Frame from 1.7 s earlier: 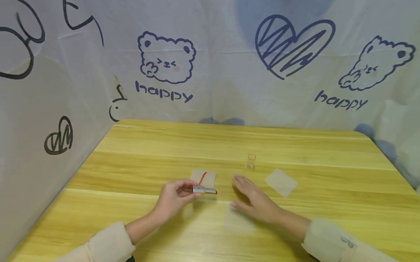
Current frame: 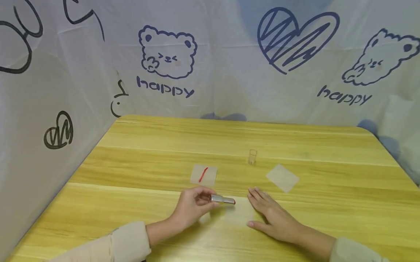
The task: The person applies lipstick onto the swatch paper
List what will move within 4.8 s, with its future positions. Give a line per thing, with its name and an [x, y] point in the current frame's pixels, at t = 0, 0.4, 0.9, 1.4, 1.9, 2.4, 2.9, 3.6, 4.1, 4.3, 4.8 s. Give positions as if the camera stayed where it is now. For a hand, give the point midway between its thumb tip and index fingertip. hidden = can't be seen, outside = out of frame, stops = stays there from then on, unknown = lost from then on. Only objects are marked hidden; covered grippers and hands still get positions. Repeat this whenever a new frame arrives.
silver tube of red lipstick: [219, 199] [223, 198] [229, 196] [230, 197] [230, 194] [231, 194] [233, 196] [232, 202] [231, 204] stops
left hand: [215, 196] [220, 195] [226, 194] [228, 194] [228, 192] [230, 192] [231, 194] [230, 199] [229, 201] stops

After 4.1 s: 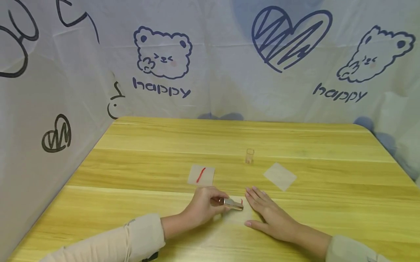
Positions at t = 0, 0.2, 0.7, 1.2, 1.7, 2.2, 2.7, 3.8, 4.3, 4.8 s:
silver tube of red lipstick: [228, 203] [228, 204] [227, 206] [225, 207] [223, 209] [221, 211] [217, 213] [214, 211] [215, 204] [218, 193]
left hand: [226, 200] [226, 201] [225, 203] [223, 205] [222, 207] [219, 208] [217, 209] [212, 209] [213, 202] [217, 191]

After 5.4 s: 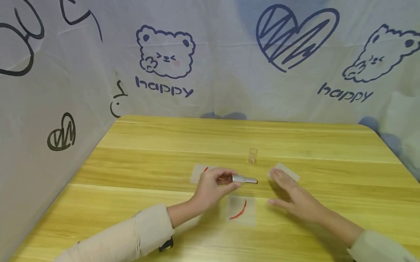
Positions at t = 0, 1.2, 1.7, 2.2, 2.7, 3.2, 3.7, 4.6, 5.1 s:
silver tube of red lipstick: [239, 179] [266, 163] [268, 168] [271, 164] [273, 164] [275, 164] [276, 163] [278, 165] [279, 167]
left hand: [236, 178] [262, 162] [266, 166] [268, 163] [271, 163] [273, 161] [273, 160] [275, 162] [276, 164]
right hand: [264, 182] [281, 173] [285, 175] unknown

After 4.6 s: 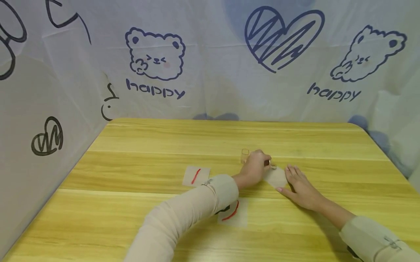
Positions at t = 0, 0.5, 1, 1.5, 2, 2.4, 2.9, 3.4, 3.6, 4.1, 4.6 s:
silver tube of red lipstick: [270, 164] [270, 167] [271, 168] [271, 170] [272, 172] [272, 174] [273, 176] [275, 178] [275, 179] [276, 181] [274, 177]
left hand: [267, 162] [268, 164] [268, 165] [268, 168] [269, 171] [269, 173] [269, 175] [270, 178] [272, 179] [273, 181] [271, 175]

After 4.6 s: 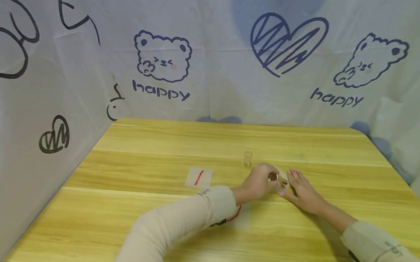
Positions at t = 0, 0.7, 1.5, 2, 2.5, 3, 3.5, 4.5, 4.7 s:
silver tube of red lipstick: [278, 179] [266, 169] [248, 173] [242, 173] [238, 175] [237, 176] [237, 178] [241, 176] [241, 176]
left hand: [275, 177] [264, 168] [244, 171] [239, 172] [235, 175] [234, 177] [234, 178] [236, 180] [236, 181]

